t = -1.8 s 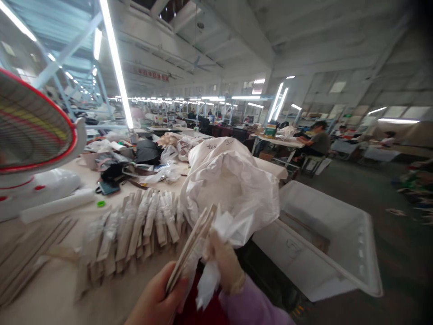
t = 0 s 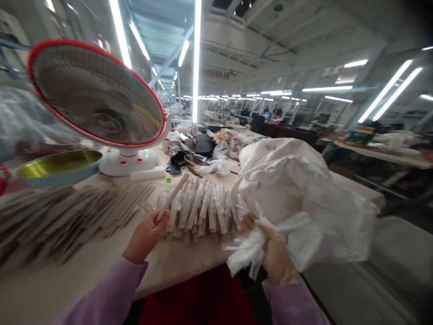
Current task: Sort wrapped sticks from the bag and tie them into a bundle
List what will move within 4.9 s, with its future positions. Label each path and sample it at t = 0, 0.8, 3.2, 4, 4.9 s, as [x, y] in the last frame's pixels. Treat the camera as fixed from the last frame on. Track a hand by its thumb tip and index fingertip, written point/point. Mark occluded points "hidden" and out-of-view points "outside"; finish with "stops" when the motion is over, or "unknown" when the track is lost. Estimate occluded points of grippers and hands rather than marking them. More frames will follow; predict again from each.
bunch of white plastic wrapping strips: [252, 247] [260, 255] [265, 261] [258, 248] [259, 249]
flat beige sticks: [172, 198] [255, 213] [233, 233] [180, 198] [245, 215]
left hand: [174, 215]/[172, 221] [251, 234]/[246, 236] [227, 256]/[229, 256] [179, 220]/[179, 212] [241, 235]/[240, 241]
right hand: [255, 222]/[250, 212] [257, 237]/[248, 243] [265, 226]/[263, 234] [262, 224]/[258, 216] [251, 236]/[251, 240]

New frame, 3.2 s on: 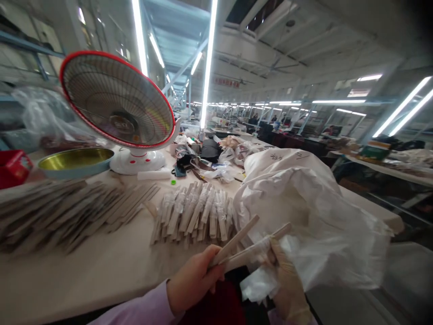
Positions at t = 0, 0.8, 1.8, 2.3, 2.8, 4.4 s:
bunch of white plastic wrapping strips: [265, 275] [259, 260] [259, 261] [292, 259] [299, 250] hidden
flat beige sticks: [233, 242] [183, 202] [246, 225] [253, 262] [258, 259] [243, 245]
left hand: [226, 266]/[228, 266] [181, 224]/[181, 217] [241, 245]/[240, 251] [244, 273]/[244, 288] [248, 275]/[246, 293] [220, 255]/[218, 263]
right hand: [267, 238]/[264, 246] [263, 235]/[260, 227] [252, 247]/[252, 251] [283, 235]/[284, 245] [291, 232]/[291, 240] unknown

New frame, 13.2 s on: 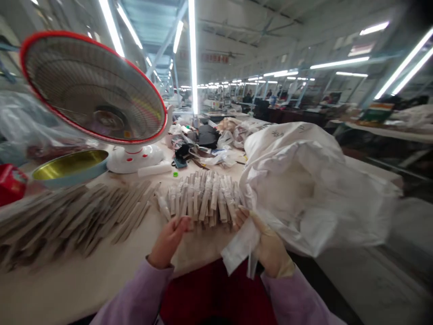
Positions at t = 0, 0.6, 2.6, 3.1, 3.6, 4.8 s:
bunch of white plastic wrapping strips: [242, 246] [251, 246] [256, 260] [256, 263] [254, 257] [256, 227]
flat beige sticks: [180, 212] [233, 222] [261, 220] [241, 229] [169, 200] hidden
left hand: [198, 224]/[200, 226] [238, 235]/[234, 242] [237, 242]/[231, 252] [218, 242]/[218, 250] [171, 211]/[173, 208] [230, 239]/[228, 241]
right hand: [250, 215]/[243, 210] [258, 220]/[247, 220] [257, 226]/[253, 233] [265, 224]/[254, 224] [253, 232]/[251, 219] [233, 229]/[236, 235]

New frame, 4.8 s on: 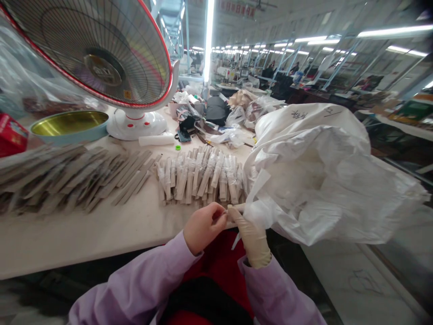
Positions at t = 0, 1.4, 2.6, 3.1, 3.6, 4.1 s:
bunch of white plastic wrapping strips: [256, 209] [232, 229] [259, 223] [238, 246] [250, 236] [239, 227]
flat beige sticks: hidden [117, 162] [223, 194] [223, 191] [138, 178] hidden
beige stick wrapped in plastic: hidden hidden [243, 209] [243, 208] [157, 167] hidden
left hand: [226, 217]/[224, 218] [123, 182]/[122, 183] [220, 222]/[212, 224] [221, 221]/[211, 223] [156, 190]/[157, 191] unknown
right hand: [231, 208]/[232, 214] [231, 200]/[231, 206] [237, 205]/[236, 204] [243, 204]/[234, 207] [250, 205]/[244, 198] [246, 201]/[242, 194]

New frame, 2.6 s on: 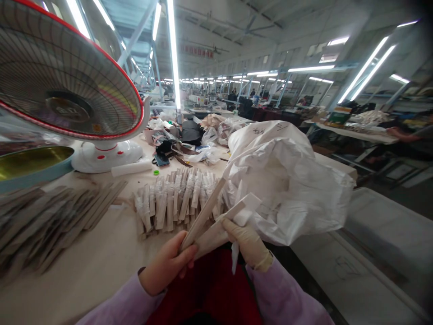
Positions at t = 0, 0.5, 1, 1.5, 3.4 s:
bunch of white plastic wrapping strips: [238, 237] [221, 265] [232, 253] [222, 245] [254, 259]
flat beige sticks: [203, 215] [202, 212] [114, 215] hidden [220, 215]
beige stick wrapped in plastic: [223, 226] [222, 225] [135, 199] hidden hidden
left hand: [203, 244]/[196, 248] [203, 243]/[194, 248] [135, 224]/[137, 225] unknown
right hand: [217, 224]/[216, 222] [220, 222]/[214, 226] [227, 221]/[223, 215] [225, 217]/[221, 211] [234, 253]/[231, 242]

